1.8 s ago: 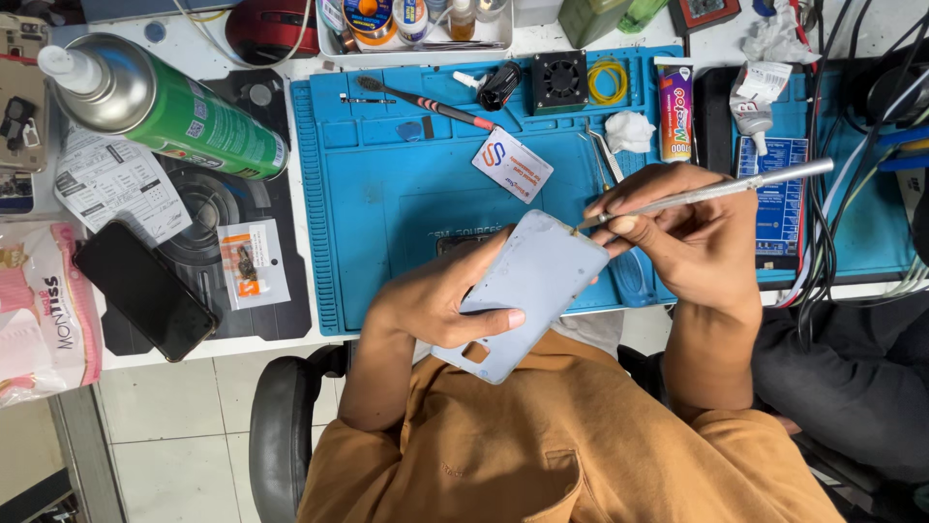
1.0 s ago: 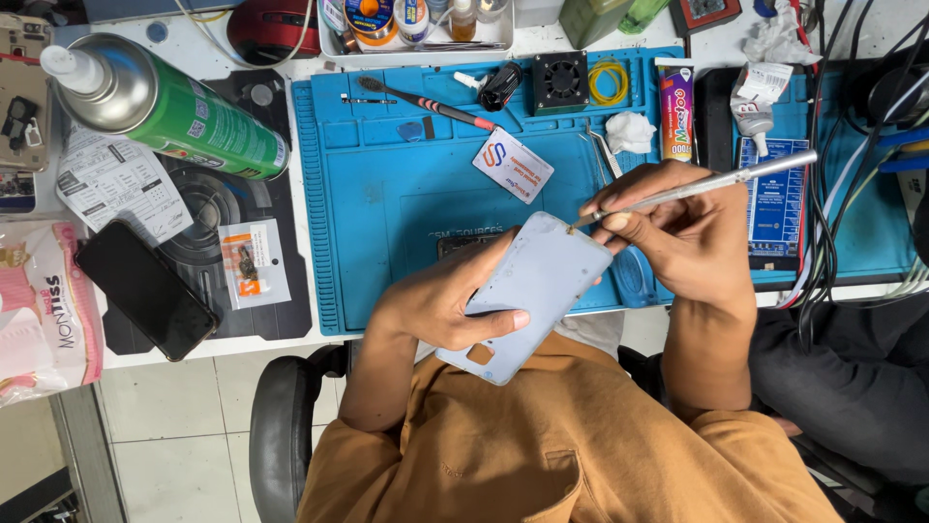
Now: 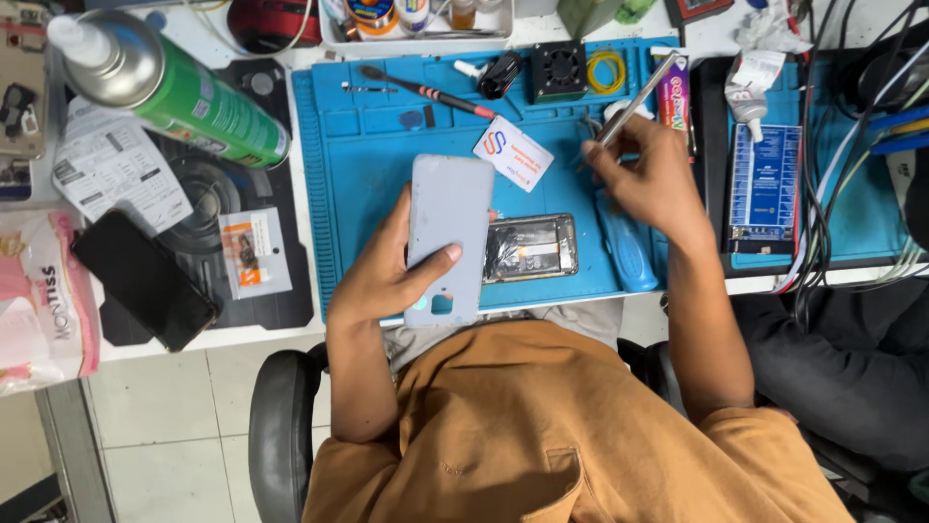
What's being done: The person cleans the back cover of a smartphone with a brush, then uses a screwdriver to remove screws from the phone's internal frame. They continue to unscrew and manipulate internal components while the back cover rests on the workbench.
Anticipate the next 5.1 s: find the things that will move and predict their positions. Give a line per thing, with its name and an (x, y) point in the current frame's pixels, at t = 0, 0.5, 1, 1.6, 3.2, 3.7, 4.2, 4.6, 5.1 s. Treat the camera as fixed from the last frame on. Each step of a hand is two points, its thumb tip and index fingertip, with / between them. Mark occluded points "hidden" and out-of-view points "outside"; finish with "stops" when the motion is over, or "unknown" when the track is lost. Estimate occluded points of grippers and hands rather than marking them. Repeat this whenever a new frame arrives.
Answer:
gray phone back cover: (447, 240) (432, 259) (428, 269) (421, 222) (451, 215) (467, 221) (468, 218) (473, 227) (453, 222)
silver craft knife: (630, 109) (665, 117) (660, 87) (637, 126) stops
left hand: (456, 250)/(453, 180) (447, 266)/(440, 195) (440, 275)/(433, 205) (426, 218)/(405, 171) (406, 188)/(478, 165) (421, 191)/(494, 167) (421, 190)/(500, 172) (426, 196)/(502, 173) (405, 193)/(467, 182)
right hand: (587, 148)/(600, 153) (622, 134)/(611, 128) (630, 142)/(653, 149) (590, 233)/(626, 197) unknown

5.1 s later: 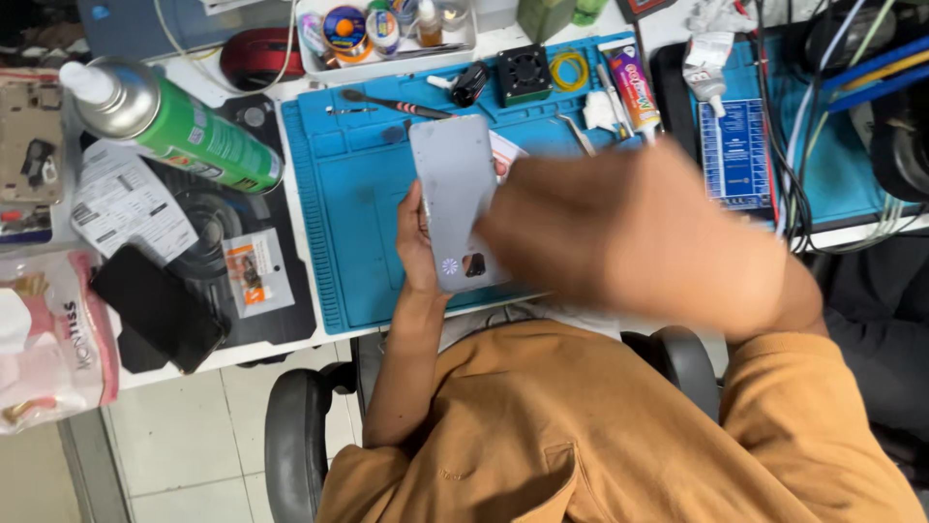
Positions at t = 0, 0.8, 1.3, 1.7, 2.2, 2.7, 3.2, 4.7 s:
gray phone back cover: (457, 200) (435, 212) (470, 198) (478, 206) (467, 196) (473, 203) (472, 206) (476, 199)
black and red toothbrush: (405, 106) (439, 75) (507, 93) (502, 153) (501, 158) (506, 113) (497, 163) (526, 180)
left hand: (410, 175)/(467, 162) (379, 194)/(412, 127) (413, 176)/(443, 113) (422, 182)/(452, 124) (400, 163)/(486, 154) (396, 171)/(491, 165) (392, 173)/(488, 159) (426, 163)/(478, 131)
right hand: (518, 265)/(497, 230) (442, 84)/(438, 72) (555, 122)/(489, 80) (547, 161)/(491, 144) (530, 176)/(509, 171) (539, 133)/(503, 112) (522, 174)/(490, 165) (559, 197)/(535, 181)

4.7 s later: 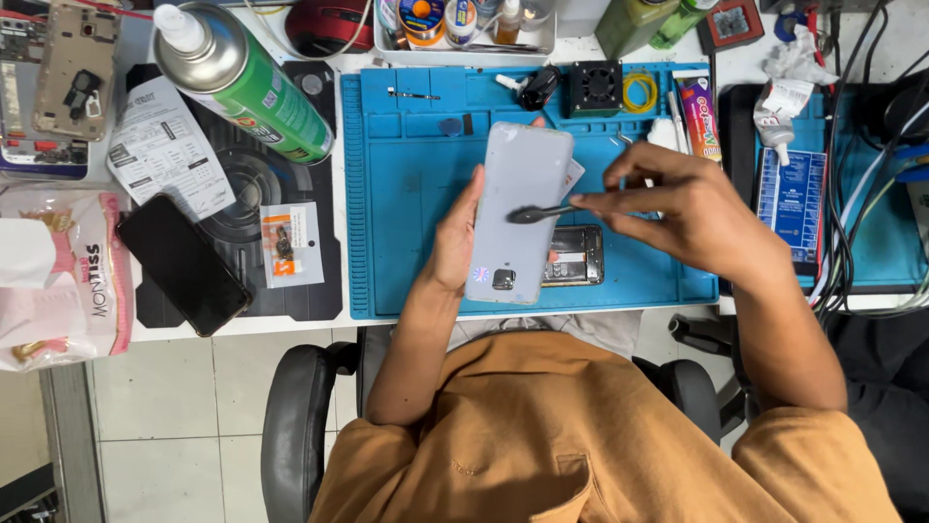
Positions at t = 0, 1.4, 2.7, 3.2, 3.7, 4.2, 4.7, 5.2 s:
gray phone back cover: (518, 212) (413, 144) (444, 157) (472, 162) (506, 193) (510, 200) (509, 199) (426, 186)
black and red toothbrush: (581, 205) (544, 236) (584, 190) (555, 181) (575, 139) (545, 168) (553, 159) (618, 182)
left hand: (474, 168)/(531, 141) (348, 163)/(392, 95) (373, 170)/(431, 104) (414, 164)/(488, 113) (463, 175)/(541, 162) (466, 180)/(533, 160) (458, 174)/(536, 163) (415, 146)/(412, 162)
right hand: (606, 225)/(586, 205) (556, 257)/(531, 234) (585, 204)/(582, 178) (575, 199)/(563, 178) (578, 150)/(561, 129) (553, 184)/(537, 167) (569, 179)/(557, 156) (633, 202)/(620, 165)

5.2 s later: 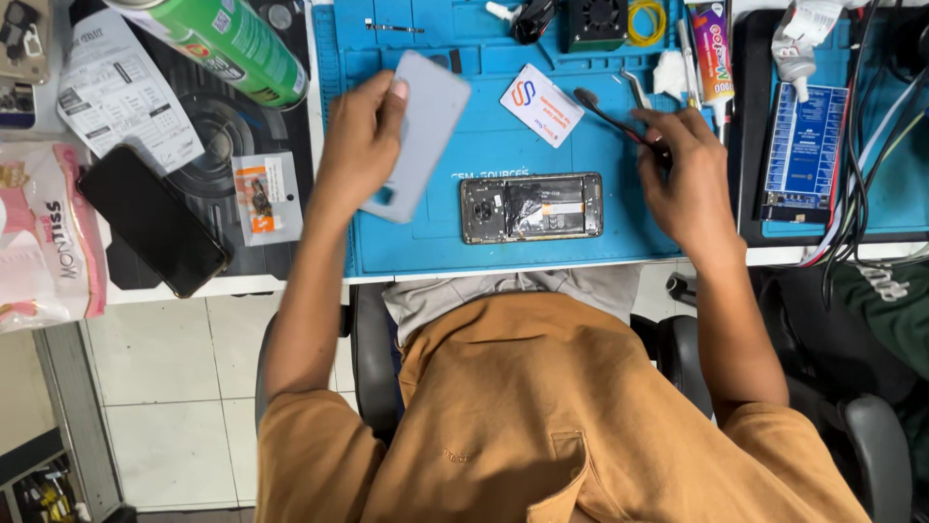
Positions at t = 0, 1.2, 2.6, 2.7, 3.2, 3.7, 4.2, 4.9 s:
gray phone back cover: (417, 137) (463, 49) stops
black and red toothbrush: (630, 129) (628, 157) stops
blue electric screwdriver: hidden (749, 203) (576, 271) (577, 269) (588, 257) (609, 252) (599, 254) (611, 229)
opened smartphone with exposed internals: (531, 208) (577, 174) (458, 162) (457, 160) (454, 151) (456, 146) (467, 169) (476, 173)
left hand: (403, 90)/(401, 109) (563, 212)/(537, 111) (365, 274)/(397, 108) (364, 274)/(395, 108) (350, 257)/(392, 96) (337, 234)/(397, 75) (382, 291)/(410, 118) (396, 294)/(429, 123)
right hand: (645, 152)/(633, 110) (773, 153)/(737, 146) (545, 298)/(571, 242) (545, 298)/(574, 241) (551, 283)/(586, 230) (568, 279)/(601, 225) (557, 286)/(585, 223) (558, 266)/(588, 202)

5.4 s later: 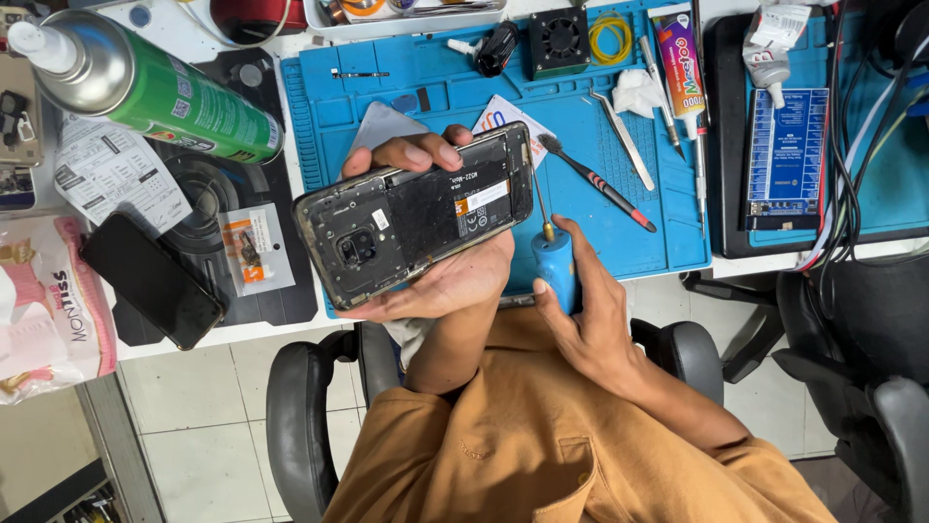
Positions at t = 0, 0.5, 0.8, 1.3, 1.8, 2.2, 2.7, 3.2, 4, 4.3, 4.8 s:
blue electric screwdriver: (556, 269) (572, 254) (592, 257) (597, 258) (595, 251) (588, 247) (597, 242) (599, 237) (596, 252) (592, 240) (594, 269)
opened smartphone with exposed internals: (415, 214) (415, 188) (405, 139) (420, 127) (453, 145) (461, 152) (481, 162) (479, 175) (478, 169) (485, 175) (475, 168)
left hand: (338, 327)/(366, 161) (303, 257)/(376, 119) (278, 165)/(388, 62) (307, 89)/(456, 63) (348, 105)/(502, 80) (351, 113)/(505, 81) (448, 118)/(534, 98) (515, 161)/(513, 110) (525, 160)/(495, 114) (529, 166)/(500, 127) (519, 168)/(485, 125)
right hand: (536, 280)/(564, 216) (555, 266)/(582, 201) (574, 268)/(589, 206) (581, 273)/(590, 214) (576, 263)/(591, 200) (573, 260)/(589, 195) (580, 257)/(599, 190) (581, 253)/(597, 185) (578, 262)/(599, 196) (577, 255)/(599, 186) (578, 273)/(595, 220)

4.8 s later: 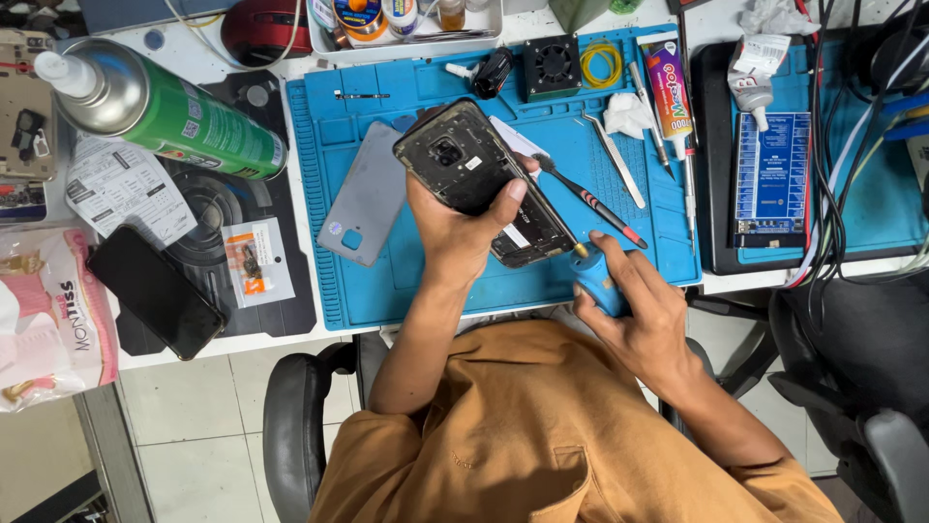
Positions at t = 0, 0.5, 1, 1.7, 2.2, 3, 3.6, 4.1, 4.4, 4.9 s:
blue electric screwdriver: (598, 280) (599, 273) (596, 260) (599, 250) (607, 243) (603, 244) (619, 240) (624, 252) (588, 284) (587, 284)
opened smartphone with exposed internals: (485, 183) (489, 184) (491, 192) (502, 201) (506, 212) (510, 214) (512, 224) (503, 213) (495, 207) (494, 209)
left hand: (526, 182)/(495, 143) (532, 181)/(508, 155) (540, 187)/(520, 152) (535, 181)/(520, 152) (544, 187)/(534, 161) (548, 187)/(535, 164) (542, 191)/(538, 174) (534, 185)/(524, 161) (527, 183)/(517, 170) (528, 188)/(521, 173)
right hand: (582, 285)/(598, 234) (581, 278)/(600, 223) (578, 269)/(599, 208) (583, 260)/(602, 200) (590, 250)/(610, 193) (588, 252)/(607, 194) (602, 247)/(620, 192) (602, 256)/(637, 192) (568, 289)/(593, 226) (569, 289)/(589, 229)

